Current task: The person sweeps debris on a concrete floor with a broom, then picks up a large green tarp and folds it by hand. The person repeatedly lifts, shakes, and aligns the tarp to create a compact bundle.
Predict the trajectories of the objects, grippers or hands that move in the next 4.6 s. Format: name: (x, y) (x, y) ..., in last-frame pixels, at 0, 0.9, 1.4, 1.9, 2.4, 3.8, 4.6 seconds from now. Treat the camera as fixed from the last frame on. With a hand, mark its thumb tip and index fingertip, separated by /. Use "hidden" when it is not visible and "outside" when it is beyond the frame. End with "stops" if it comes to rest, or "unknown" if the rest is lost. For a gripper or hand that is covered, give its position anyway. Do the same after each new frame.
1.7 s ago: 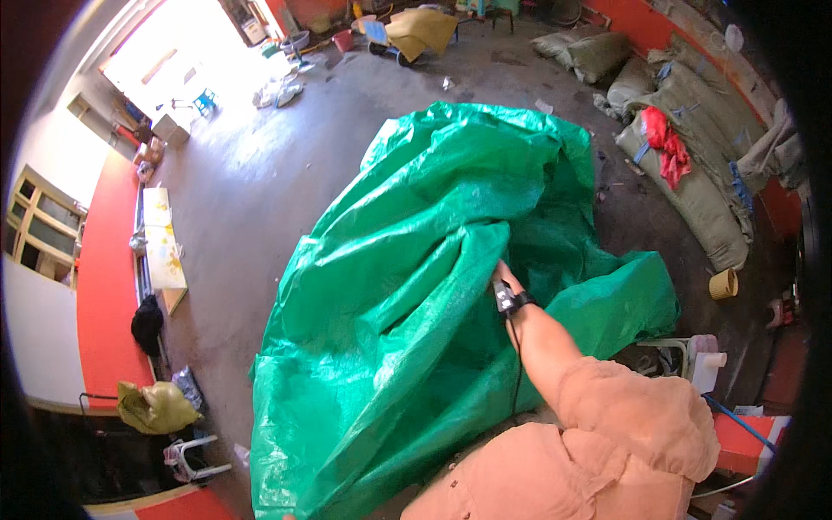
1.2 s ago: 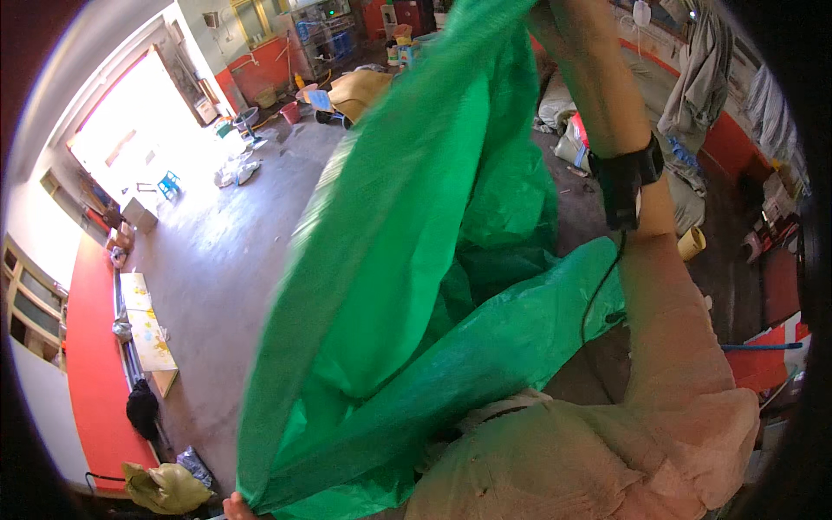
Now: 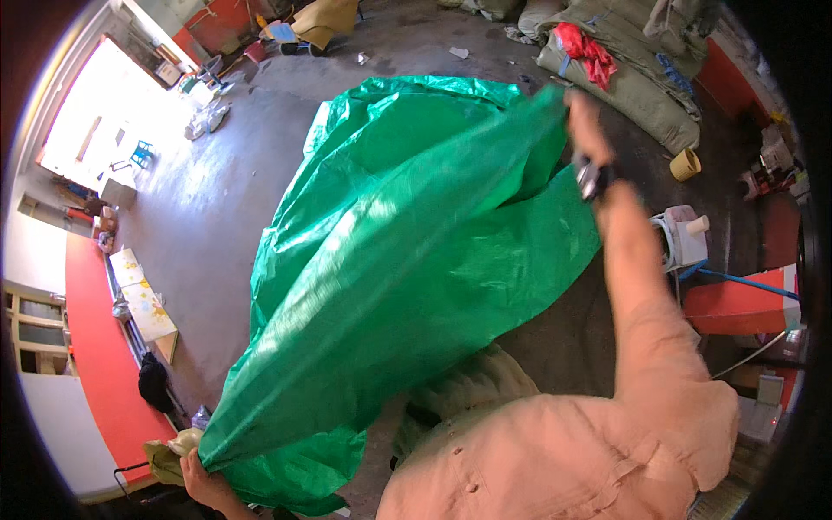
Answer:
large green tarp: (410, 266) (389, 282) (359, 291) (339, 297) (373, 280) (485, 205) (477, 242)
left hand: (200, 463)/(194, 456) (115, 403)/(112, 385) (90, 419)/(82, 400) (84, 429)/(76, 408) (135, 397)/(134, 384) (302, 298)/(308, 283) (198, 346)/(196, 337)
right hand: (564, 98)/(558, 86) (485, 339)/(482, 336) (444, 313)/(434, 309) (429, 320)/(420, 317) (534, 225)/(523, 221) (614, 239)/(605, 237) (598, 370)/(598, 369)

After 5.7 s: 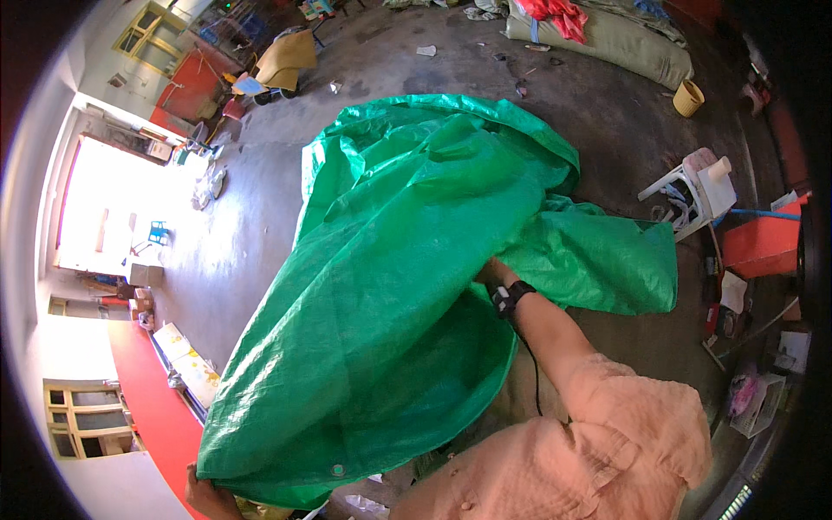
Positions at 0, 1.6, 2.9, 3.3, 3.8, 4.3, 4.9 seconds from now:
large green tarp: (403, 279) (475, 304) (500, 241) (515, 305) (559, 317) (532, 311) (545, 307)
left hand: (209, 472)/(203, 467) (297, 423)/(281, 405) (411, 248)/(417, 244) (454, 308)/(451, 299) (505, 404)/(509, 388) (453, 451)/(462, 433) (454, 468)/(458, 443)
right hand: (459, 270)/(453, 257) (548, 339)/(554, 356) (494, 240)/(473, 237) (606, 343)/(610, 373) (585, 422)/(577, 403) (567, 342)/(549, 345) (587, 68)/(550, 52)

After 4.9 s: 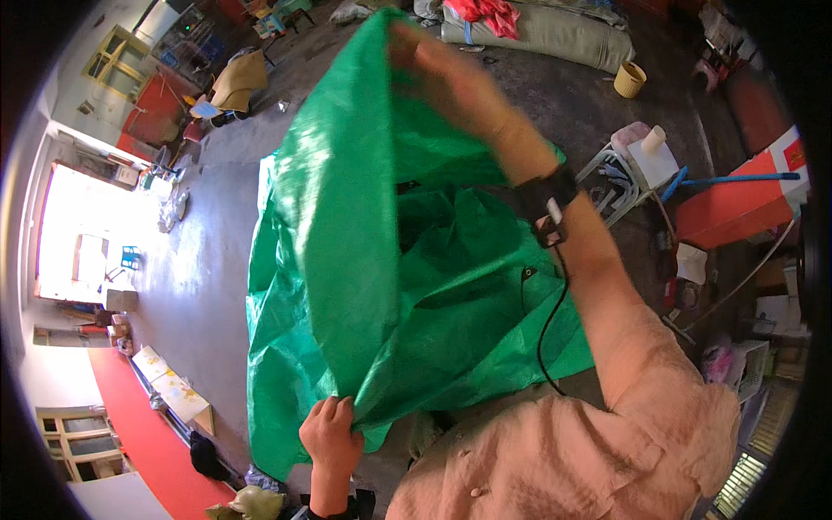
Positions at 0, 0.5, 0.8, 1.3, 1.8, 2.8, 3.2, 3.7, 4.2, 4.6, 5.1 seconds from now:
large green tarp: (390, 266) (421, 242) (446, 238) (468, 240) (464, 263) (467, 249) (530, 204) (453, 251) (464, 259) (453, 257) (475, 250)
left hand: (354, 423)/(352, 398) (362, 404)/(363, 373) (375, 363)/(385, 333) (326, 352)/(333, 335) (311, 369)/(313, 347) (282, 404)/(280, 389) (302, 384)/(304, 364) (275, 414)/(273, 400) (255, 396)/(253, 383) (260, 398)/(260, 378) (258, 370)/(260, 348)
right hand: (422, 67)/(400, 61) (457, 253)/(447, 255) (539, 239)/(537, 232) (592, 260)/(589, 243) (601, 198)/(605, 172) (532, 254)/(519, 249) (666, 104)/(667, 102) (518, 286)/(513, 284) (527, 235)/(509, 225) (512, 310)/(511, 285) (520, 330)/(519, 312)

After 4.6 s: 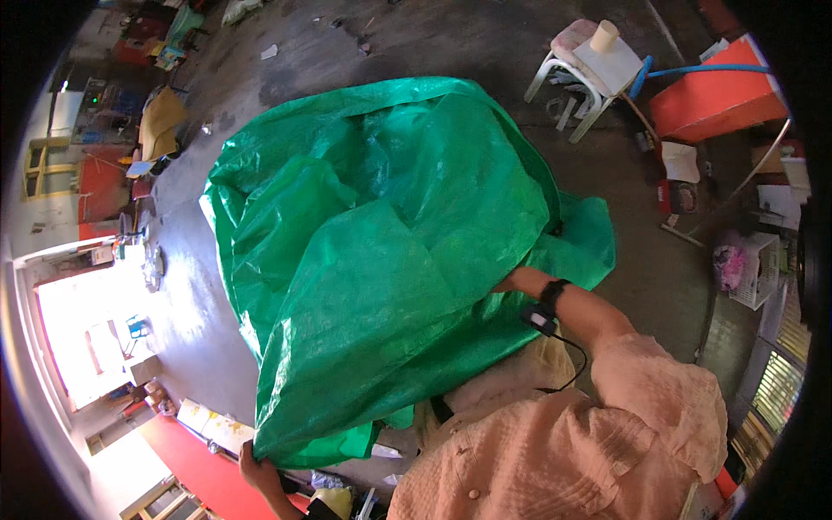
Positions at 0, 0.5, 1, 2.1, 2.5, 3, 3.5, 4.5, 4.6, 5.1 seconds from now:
large green tarp: (383, 260) (403, 246) (423, 228) (440, 268) (561, 258) (596, 307) (624, 361) (615, 324) (616, 331) (540, 303)
left hand: (260, 456)/(254, 440) (243, 443)/(237, 424) (242, 439)/(235, 421) (473, 381)/(464, 348) (567, 382)/(572, 371) (576, 434)/(581, 422) (562, 460)/(570, 455) (545, 451)/(551, 443) (541, 461)/(547, 450) (548, 487)/(537, 484)
right hand: (475, 285)/(466, 257) (486, 307)/(484, 284) (546, 206)/(537, 181) (511, 362)/(514, 350) (630, 347)/(631, 328) (646, 358)/(645, 347) (705, 355)/(707, 350) (704, 374)/(689, 358) (705, 377)/(687, 371) (583, 279)/(580, 277)

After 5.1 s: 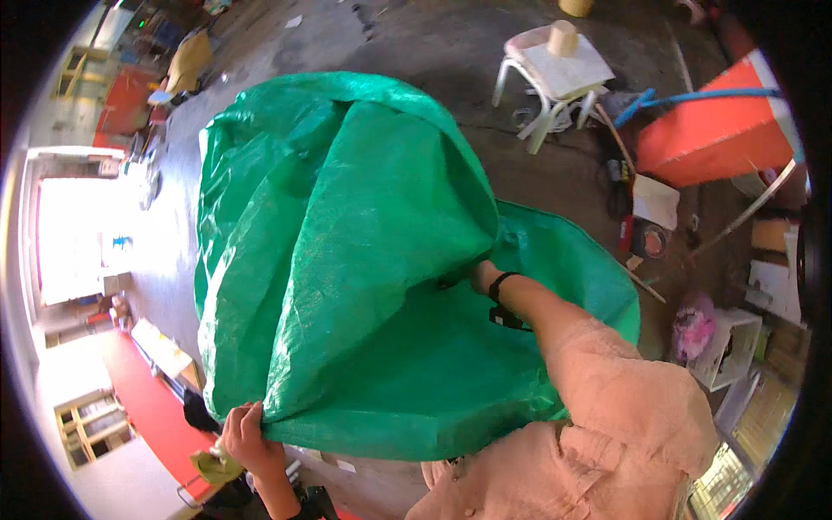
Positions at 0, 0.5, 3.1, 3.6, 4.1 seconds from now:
large green tarp: (370, 273) (374, 266) hidden outside (451, 498)
left hand: (267, 423)/(254, 410) (238, 436)/(229, 423) (247, 513)/(227, 511) outside outside
right hand: (475, 282)/(474, 280) (598, 116)/(600, 129) unknown

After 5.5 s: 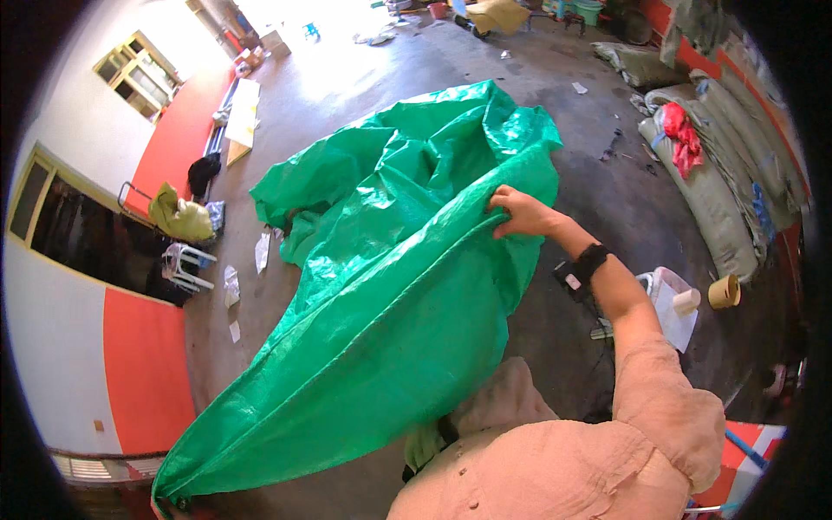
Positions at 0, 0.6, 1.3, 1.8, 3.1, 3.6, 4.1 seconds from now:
large green tarp: (390, 279) (331, 227) (206, 171) (343, 210) (385, 226) (392, 205) (378, 223)
left hand: (160, 499)/(155, 490) (139, 419)/(132, 414) (113, 507)/(111, 510) (221, 404)/(201, 397) (302, 306)/(299, 305) (287, 309)/(286, 307) (237, 346)/(238, 347)
right hand: (498, 233)/(492, 207) (432, 170)/(440, 160) (272, 17)/outside (362, 323)/(362, 311) (414, 309)/(412, 305) (505, 186)/(499, 184) (472, 255)/(462, 258)

